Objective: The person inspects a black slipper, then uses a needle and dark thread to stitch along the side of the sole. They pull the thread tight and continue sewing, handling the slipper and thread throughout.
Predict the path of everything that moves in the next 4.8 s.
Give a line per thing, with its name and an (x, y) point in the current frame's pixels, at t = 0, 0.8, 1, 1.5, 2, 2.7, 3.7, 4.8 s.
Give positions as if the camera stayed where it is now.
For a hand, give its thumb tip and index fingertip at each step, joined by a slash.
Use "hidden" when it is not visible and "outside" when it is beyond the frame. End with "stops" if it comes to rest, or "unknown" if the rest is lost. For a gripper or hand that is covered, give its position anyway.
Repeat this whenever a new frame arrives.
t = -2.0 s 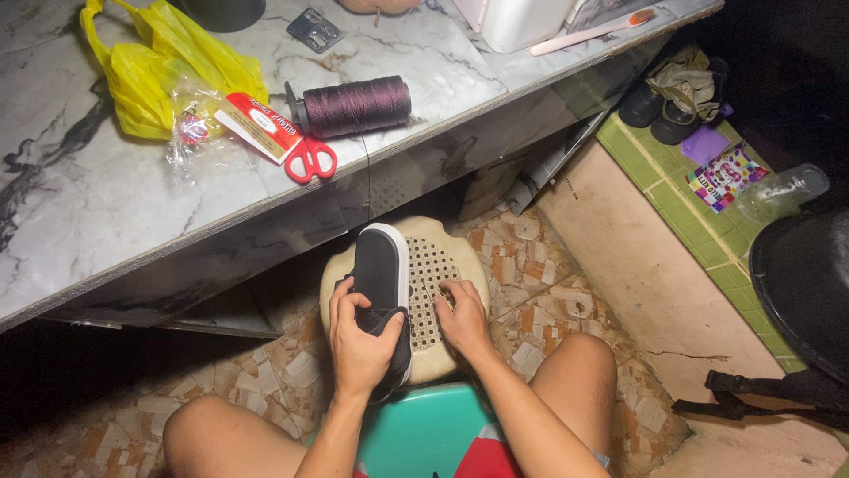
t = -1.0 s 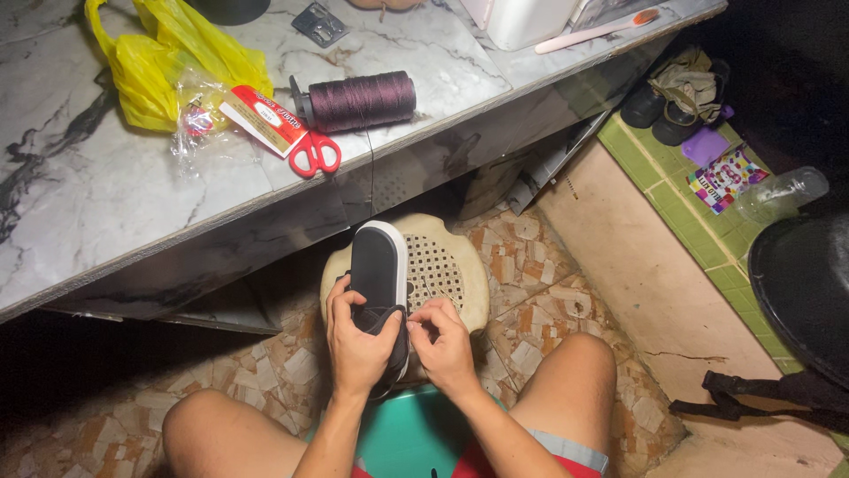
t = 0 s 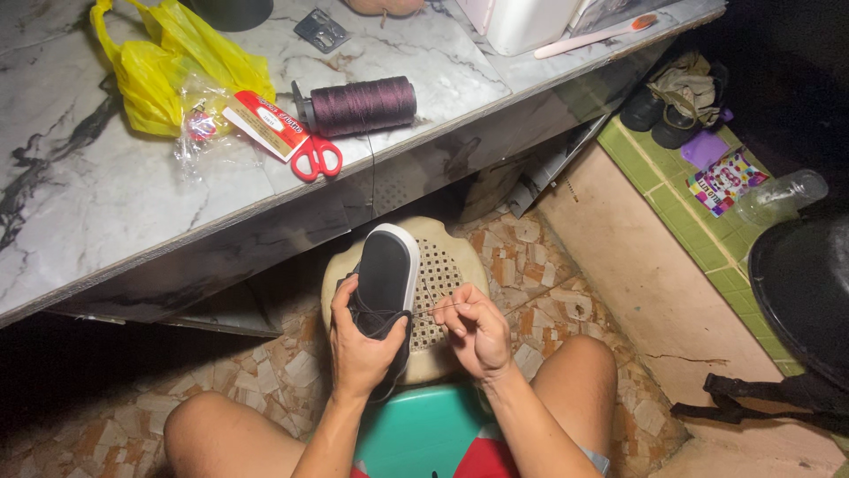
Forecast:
black slipper with white sole: (383, 308) (371, 307) (374, 307) (379, 309) (373, 307) (369, 308) (426, 299) (414, 304)
strand of dark thread: (430, 311) (433, 316) (426, 331) (459, 297) (457, 302) (470, 317) hidden (367, 279)
left hand: (403, 317)/(353, 276) (393, 313)/(342, 272) (393, 314)/(341, 271) (395, 321)/(341, 274) (390, 320)/(333, 272) (381, 312)/(324, 269) (402, 318)/(394, 295) (369, 294)/(368, 284)
right hand: (462, 305)/(457, 306) (464, 305)/(460, 320) (446, 322)/(443, 342) (500, 290)/(491, 306) (486, 299)/(479, 304) (496, 313)/(490, 314) (425, 352)/(419, 329) (425, 347)/(417, 325)

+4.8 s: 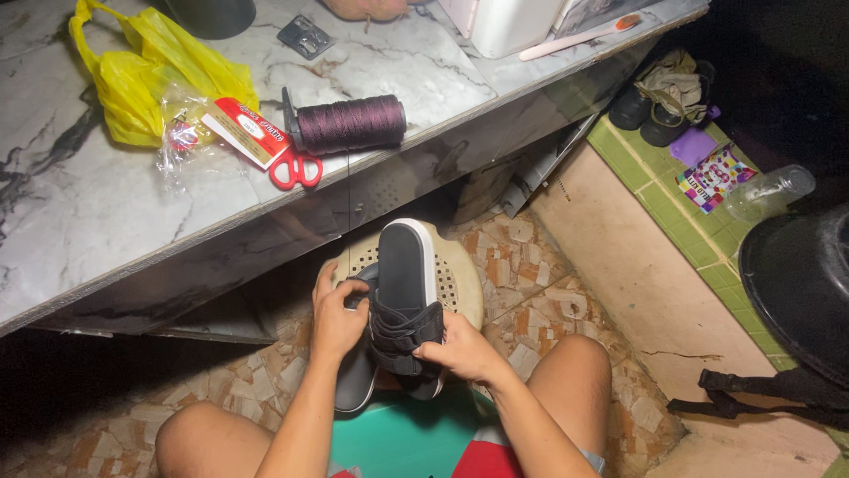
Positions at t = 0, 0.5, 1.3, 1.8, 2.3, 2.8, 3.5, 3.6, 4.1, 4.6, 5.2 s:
black slipper with white sole: (407, 308) (395, 309) (400, 282) (423, 261) (478, 258) (429, 266) (450, 267) (453, 268) (453, 265) (452, 267) (460, 262)
black slipper with white sole: (356, 348) (356, 348) (356, 348) (356, 348) (356, 348) (356, 348) (356, 348) (356, 348) (364, 323) (364, 348) (348, 357)
spool of dark purple thread: (349, 125) (349, 125) (353, 254) (336, 227) (369, 107) (344, 83) (340, 92) stops
strand of dark thread: (361, 284) (344, 274) hidden hidden hidden hidden hidden hidden hidden hidden hidden
left hand: (363, 299)/(361, 288) (330, 287)/(333, 290) (313, 270)/(331, 247) (349, 256)/(329, 211) (369, 143)/(344, 86) (355, 146)/(362, 104) (346, 192)/(338, 142) (345, 195)/(342, 148) (370, 350)/(309, 325) (339, 390)/(334, 373) (318, 419)/(313, 399)
right hand: (418, 351)/(410, 329) (403, 350)/(395, 332) (410, 310)/(401, 295) (431, 302)/(423, 281) (485, 300)/(470, 278) (444, 310)/(431, 281) (469, 308)/(453, 283) (469, 308)/(454, 283) (470, 305)/(454, 281) (467, 304)/(453, 282) (476, 306)/(458, 282)

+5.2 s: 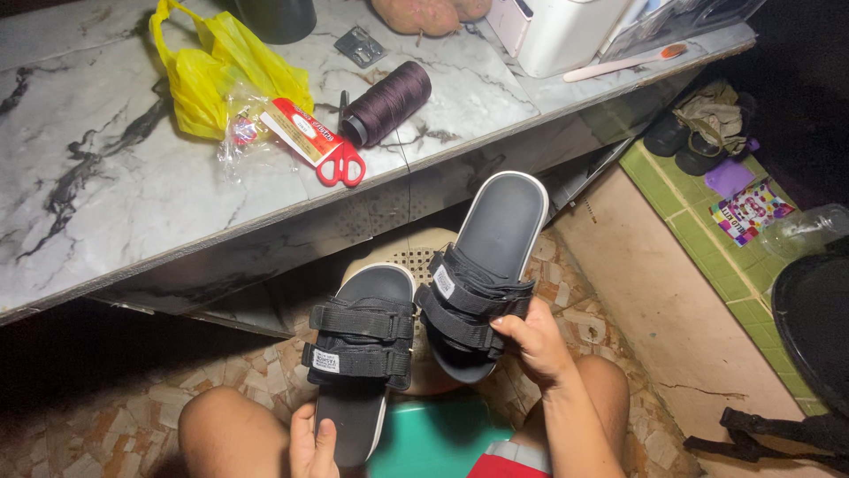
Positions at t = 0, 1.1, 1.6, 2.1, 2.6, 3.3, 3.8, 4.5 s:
black slipper with white sole: (483, 275) (426, 281) (444, 283) (425, 308) (445, 331) (447, 341) (421, 336) (425, 348)
black slipper with white sole: (361, 361) (164, 230) (129, 153) (123, 163) stops
left hand: (326, 420)/(322, 400) (233, 324)/(193, 303) (197, 236)/(170, 248) (433, 369)/(415, 322) (384, 287)/(398, 293) (413, 302)/(385, 247) (442, 370)/(429, 354) (433, 351)/(423, 334)
right hand: (496, 321)/(479, 295) (450, 336)/(434, 307) (462, 335)/(445, 301) (434, 354)/(426, 326) (457, 368)/(448, 339) (458, 372)/(449, 349) (436, 379)/(431, 346) (477, 314)/(474, 323)

